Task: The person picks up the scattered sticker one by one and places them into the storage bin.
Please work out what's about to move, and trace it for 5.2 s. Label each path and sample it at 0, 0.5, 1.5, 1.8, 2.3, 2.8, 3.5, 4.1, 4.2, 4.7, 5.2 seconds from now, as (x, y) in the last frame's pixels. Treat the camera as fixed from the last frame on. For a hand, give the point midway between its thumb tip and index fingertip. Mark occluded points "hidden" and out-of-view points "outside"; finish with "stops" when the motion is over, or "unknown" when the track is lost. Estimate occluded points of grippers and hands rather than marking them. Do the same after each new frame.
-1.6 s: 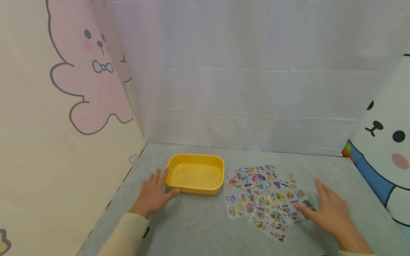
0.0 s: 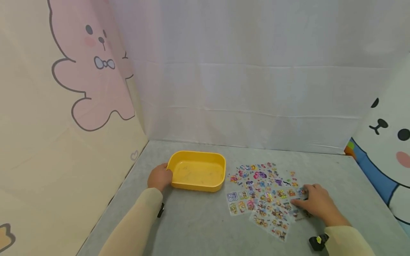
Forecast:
clear sticker sheet with rows of square cartoon stickers: (293, 203) (293, 203) (293, 203) (293, 203) (293, 202) (293, 202) (294, 202) (294, 202) (294, 202) (299, 202) (301, 197)
right hand: (298, 194) (296, 194) (299, 193) (298, 194) (298, 194) (300, 195) (302, 194) (304, 193) (304, 192) (303, 187) (307, 181)

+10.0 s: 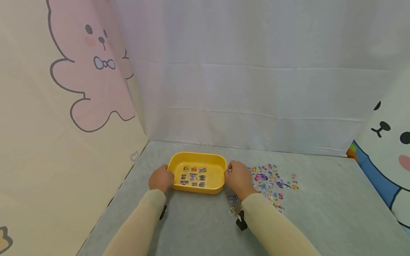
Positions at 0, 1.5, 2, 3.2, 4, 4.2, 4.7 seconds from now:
right hand: (227, 170) (269, 199) (277, 206) (278, 211) (283, 207) (282, 207) (280, 201)

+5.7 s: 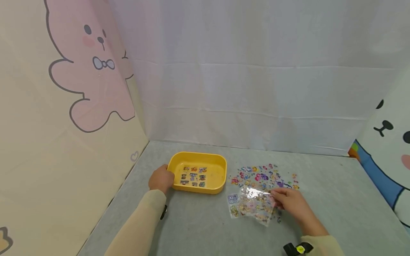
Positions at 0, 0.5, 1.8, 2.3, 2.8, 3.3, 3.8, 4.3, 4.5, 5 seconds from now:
clear sticker sheet with small brown cartoon figures: (256, 205) (243, 198) (203, 179) (199, 170) (199, 174) (203, 177) stops
right hand: (269, 192) (254, 187) (212, 164) (210, 157) (208, 163) (208, 170) (215, 166) (221, 163) (229, 162) (250, 165)

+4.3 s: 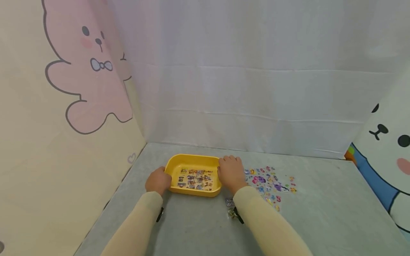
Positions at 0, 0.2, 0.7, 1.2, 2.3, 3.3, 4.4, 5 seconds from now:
clear sticker sheet with pink and purple ponies: (266, 183) (266, 183) (266, 183) (266, 183) (263, 181) (264, 182) (264, 178) (260, 173)
right hand: (219, 166) (227, 164) (248, 167) (258, 171) (270, 171) (273, 175) (274, 169) (274, 165)

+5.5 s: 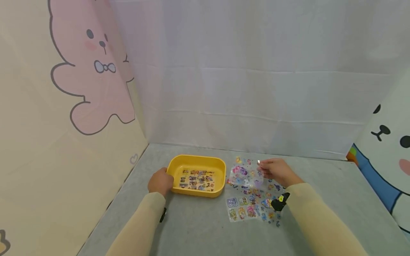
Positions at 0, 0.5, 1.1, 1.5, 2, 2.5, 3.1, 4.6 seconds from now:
clear sticker sheet with pink and purple ponies: (247, 174) (229, 175) (219, 175) (212, 175) (206, 177) (208, 179) (194, 180) (194, 180)
right hand: (259, 164) (240, 166) (229, 163) (221, 163) (215, 165) (216, 166) (220, 165) (280, 166)

